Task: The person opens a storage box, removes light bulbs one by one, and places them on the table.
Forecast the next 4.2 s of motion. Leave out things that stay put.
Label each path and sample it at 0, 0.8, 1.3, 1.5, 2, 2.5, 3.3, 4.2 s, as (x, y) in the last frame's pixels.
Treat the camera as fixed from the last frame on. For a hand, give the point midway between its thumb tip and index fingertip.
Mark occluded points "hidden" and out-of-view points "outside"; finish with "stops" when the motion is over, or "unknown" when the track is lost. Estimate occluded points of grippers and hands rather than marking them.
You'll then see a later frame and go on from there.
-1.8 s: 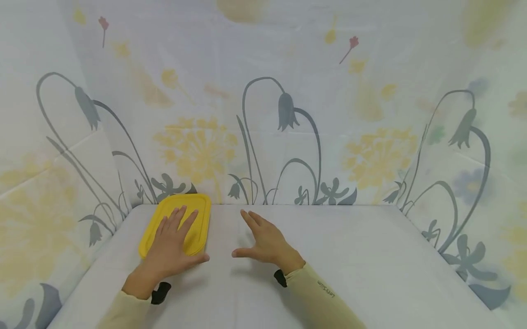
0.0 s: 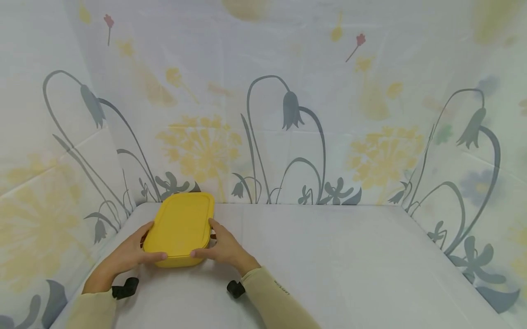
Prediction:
yellow storage box: (177, 261) (182, 261) (200, 259) (206, 259) (226, 259) (242, 258) (258, 257) (266, 257)
yellow box lid: (179, 225) (184, 224) (199, 223) (205, 223) (224, 222) (240, 222) (257, 221) (265, 220)
left hand: (163, 235) (168, 235) (183, 234) (190, 234) (209, 234) (225, 233) unknown
right hand: (202, 233) (207, 232) (222, 231) (228, 230) (248, 231) (263, 231) (279, 230) (288, 231)

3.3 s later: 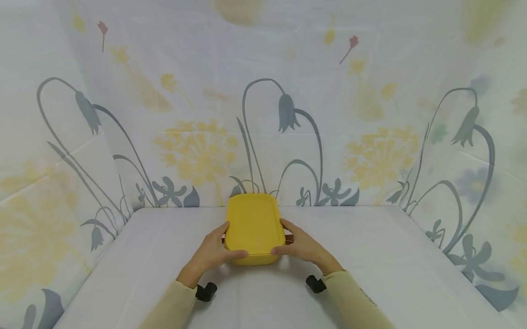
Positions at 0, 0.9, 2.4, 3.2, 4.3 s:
yellow storage box: (255, 260) (265, 260) (273, 256) stops
yellow box lid: (254, 224) (263, 223) (267, 222) (267, 220) (277, 214)
right hand: (278, 233) (287, 233) (290, 232) (290, 231) (301, 226)

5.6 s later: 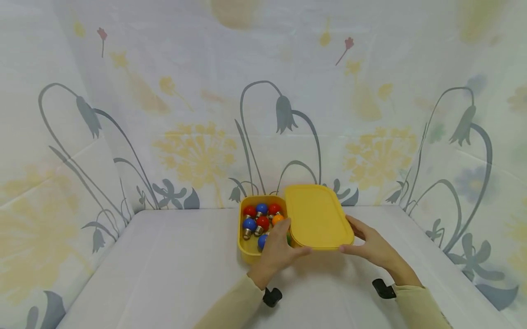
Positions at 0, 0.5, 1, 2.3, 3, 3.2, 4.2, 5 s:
yellow box lid: (318, 216) (330, 215) (337, 216) (333, 231) (335, 233) stops
left hand: (307, 232) (321, 229) (329, 232) (321, 242) (321, 248) stops
right hand: (343, 229) (357, 227) (365, 229) (360, 240) (362, 244) (362, 245) (364, 247) (359, 234)

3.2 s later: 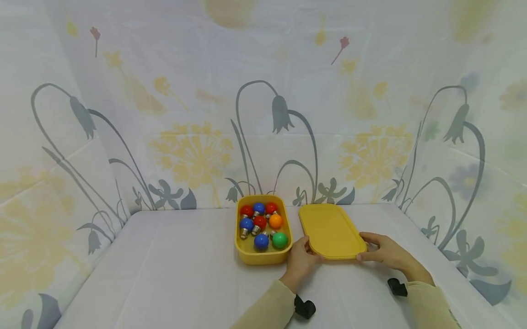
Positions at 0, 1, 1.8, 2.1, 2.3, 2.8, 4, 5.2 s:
left hand: (318, 247) (319, 245) (320, 248) (315, 246) (305, 242) (284, 235) stops
right hand: (358, 243) (361, 245) (356, 232) (349, 232) (340, 233) (315, 236) (287, 235) (287, 236)

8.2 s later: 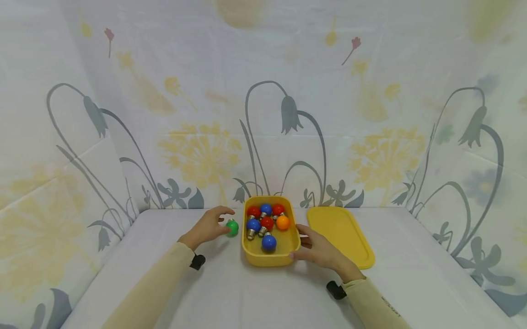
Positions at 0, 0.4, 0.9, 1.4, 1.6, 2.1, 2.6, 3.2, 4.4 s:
blue light bulb: (268, 242) (268, 242) (268, 242) (268, 242) (271, 243) (274, 242) (275, 241) (276, 241) (258, 221)
left hand: (236, 221) (252, 220) (273, 228) (280, 235) (281, 237) (279, 242) (281, 241) (283, 239) (264, 221)

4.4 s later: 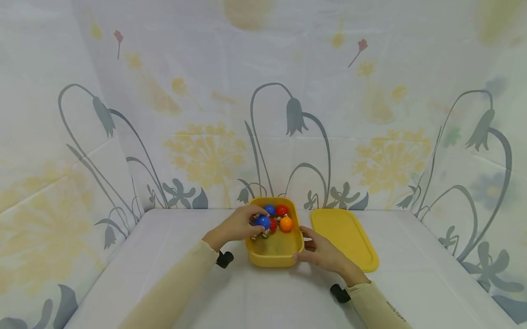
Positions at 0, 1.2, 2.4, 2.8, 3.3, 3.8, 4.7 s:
blue light bulb: (262, 222) (219, 227) stops
left hand: (268, 222) (225, 226) (224, 226) (222, 222) (242, 221) (263, 221) (276, 227)

